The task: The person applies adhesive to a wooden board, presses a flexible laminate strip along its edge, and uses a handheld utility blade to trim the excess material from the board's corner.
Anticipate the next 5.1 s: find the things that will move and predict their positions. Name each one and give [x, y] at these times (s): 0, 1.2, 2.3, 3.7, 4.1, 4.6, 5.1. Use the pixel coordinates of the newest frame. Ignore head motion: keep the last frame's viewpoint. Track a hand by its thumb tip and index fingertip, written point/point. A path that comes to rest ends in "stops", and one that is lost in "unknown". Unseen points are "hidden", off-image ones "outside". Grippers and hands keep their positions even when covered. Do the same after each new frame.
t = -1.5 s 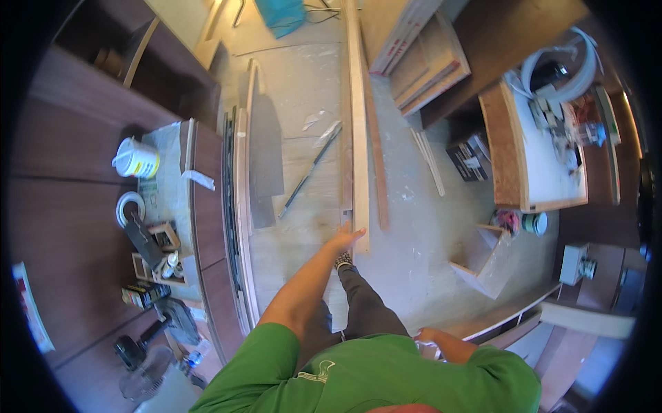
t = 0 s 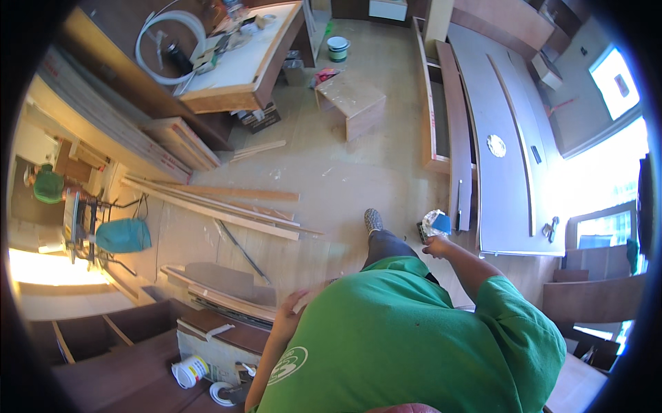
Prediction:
left hand: [309, 306]/[306, 292] [336, 170]/[327, 177] [362, 83]/[356, 86] [426, 66]/[424, 67] [423, 67]/[421, 68] [423, 68]/[420, 68] [436, 110]/[432, 111]
right hand: [422, 252]/[426, 249] [459, 240]/[459, 245] [441, 202]/[439, 210] [395, 152]/[391, 155] [412, 150]/[406, 160] [432, 179]/[426, 195] [428, 217]/[418, 223]

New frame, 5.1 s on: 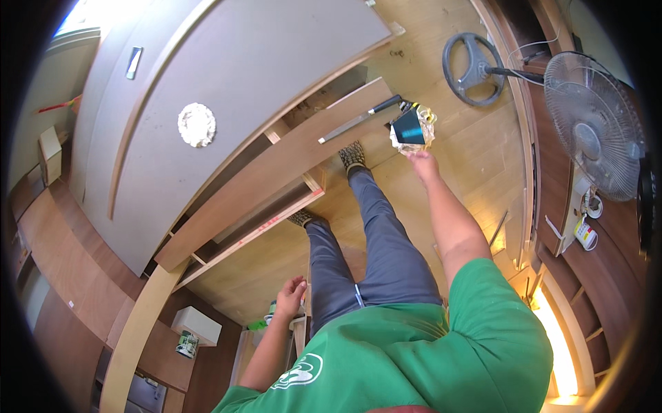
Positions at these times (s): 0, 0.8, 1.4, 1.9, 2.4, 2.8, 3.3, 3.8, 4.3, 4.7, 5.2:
long brown laminated board: [269, 167] [269, 167] [269, 167] [269, 167] [269, 167] [269, 167] [269, 167] [292, 168] [305, 175] stops
black and yellow adhesive can: [411, 124] [410, 124] [429, 123] [394, 62] [244, 61] [228, 72] hidden hidden hidden hidden hidden
left hand: [303, 283]/[302, 277] [321, 272]/[318, 269] [320, 268]/[316, 263] [330, 265]/[321, 259] [334, 266]/[325, 260] unknown
right hand: [407, 154]/[416, 155] [416, 110]/[444, 120] [440, 118]/[469, 115] [411, 58]/[407, 4] [217, 63]/[191, 34] [188, 88]/[157, 73] [328, 130]/[333, 114] [380, 144]/[384, 143] [372, 126]/[377, 121] [379, 122]/[384, 119] [404, 122]/[402, 122]

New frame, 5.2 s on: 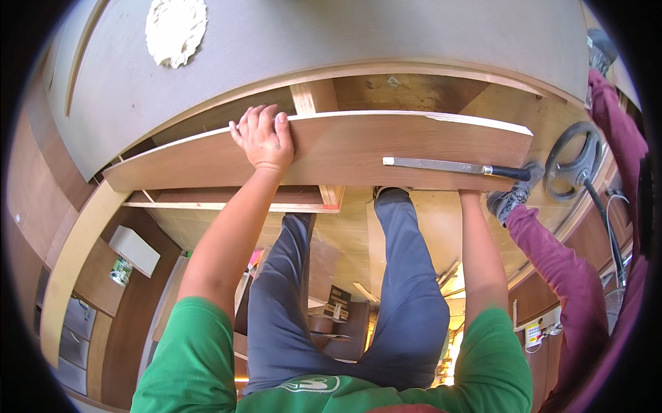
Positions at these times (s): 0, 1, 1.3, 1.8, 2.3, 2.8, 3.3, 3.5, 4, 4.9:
long brown laminated board: [310, 151] [245, 151] [231, 158] [217, 154] [219, 172] [228, 184] [252, 195] [251, 195] [250, 204] [271, 205]
black-handled flat metal file: [458, 167] [458, 167] [458, 167] [458, 167] [458, 167] [458, 167] [458, 167] [458, 167] [458, 167] [450, 199]
left hand: [282, 115]/[276, 108] [285, 114]/[270, 101] [201, 177]/[186, 185] [188, 164]/[203, 157] [202, 180]/[214, 175] [197, 165]/[182, 152] [217, 179]/[205, 172] [220, 180]/[208, 170] [234, 188]/[223, 174] [266, 180]/[248, 163]
right hand: [474, 159]/[470, 154] [409, 85]/[419, 97] [462, 165]/[458, 173] [461, 150]/[451, 135] [473, 147]/[463, 134] [468, 163]/[456, 149] [460, 192]/[445, 183] [463, 189]/[450, 180] [470, 196]/[460, 187] [483, 193]/[482, 180]

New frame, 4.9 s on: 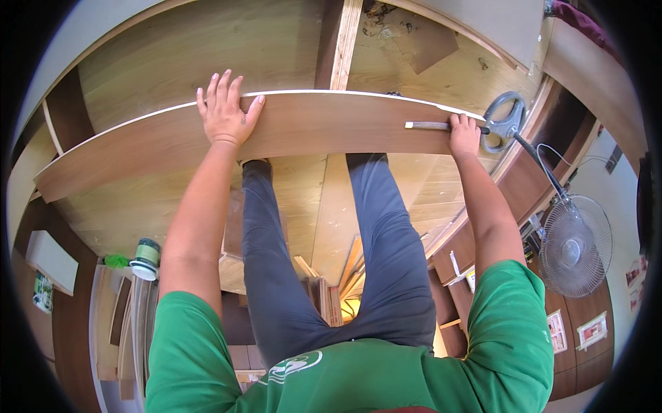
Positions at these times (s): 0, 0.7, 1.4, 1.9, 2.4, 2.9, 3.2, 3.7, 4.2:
long brown laminated board: [264, 125] [241, 131] [231, 130] [277, 125] [243, 126] [239, 129] [236, 131] [229, 131] [231, 131]
black-handled flat metal file: [443, 126] [414, 252] [321, 209] [436, 202] [369, 175] [317, 165] [315, 162] [319, 156] [334, 149]
right hand: [456, 130]/[454, 121] [418, 236]/[420, 231] [409, 158]/[411, 149] [424, 150]/[425, 147] [438, 148]/[439, 146] [439, 139]/[443, 137] [434, 144]/[436, 139] [449, 140]/[457, 146] [447, 137]/[460, 141]

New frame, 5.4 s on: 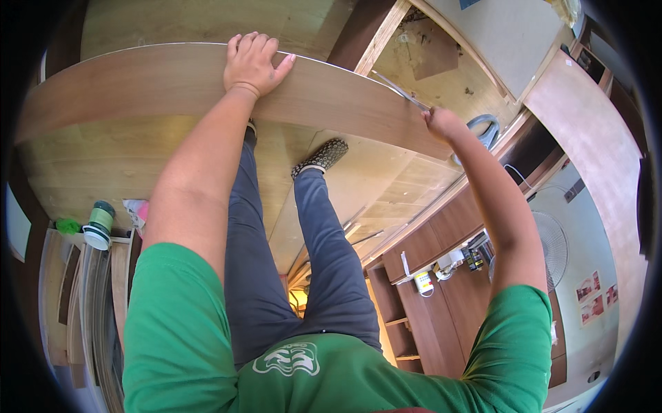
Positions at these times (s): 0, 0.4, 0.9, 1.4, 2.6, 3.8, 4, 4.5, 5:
long brown laminated board: [246, 83] [250, 84] [255, 87] [263, 88] [274, 88] stops
black-handled flat metal file: [410, 98] [424, 113] [422, 108] [421, 112] [434, 115] stops
left hand: [288, 56]/[273, 43] [288, 55]/[271, 42] [281, 55]/[268, 41] [279, 55]/[266, 40] [279, 53]/[265, 39] [275, 53]/[262, 39] [280, 52]/[267, 39] [279, 52]/[266, 38] [275, 53]/[261, 40]
right hand: [423, 112]/[430, 118] [445, 134]/[454, 140] [439, 125]/[446, 129] [441, 131]/[447, 138] [452, 134]/[456, 138] [449, 133]/[451, 135] [445, 125]/[449, 128] [447, 128]/[452, 133] [449, 133]/[454, 137]

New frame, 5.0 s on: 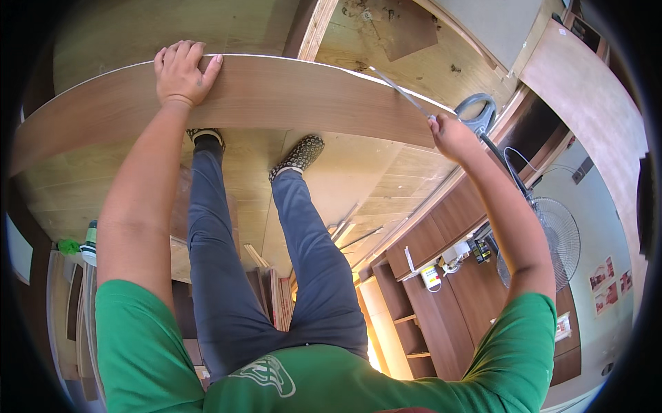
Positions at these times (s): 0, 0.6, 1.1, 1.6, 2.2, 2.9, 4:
long brown laminated board: [222, 93] [222, 90] [219, 89] [245, 86] [304, 84] [309, 88] [311, 87]
black-handled flat metal file: [412, 100] [423, 97] [440, 107] [415, 163] [406, 179] [417, 159] [436, 174]
left hand: [216, 55]/[202, 44] [219, 54]/[207, 41] [218, 55]/[206, 42] [210, 53]/[199, 41] [264, 58]/[266, 27] [305, 68]/[314, 42] [305, 68]/[316, 42]
right hand: [434, 119]/[441, 125] [437, 114]/[444, 119] [431, 133]/[433, 141] [390, 179]/[391, 181] [400, 170]/[399, 169] [412, 149]/[409, 149] [455, 174]/[447, 177]

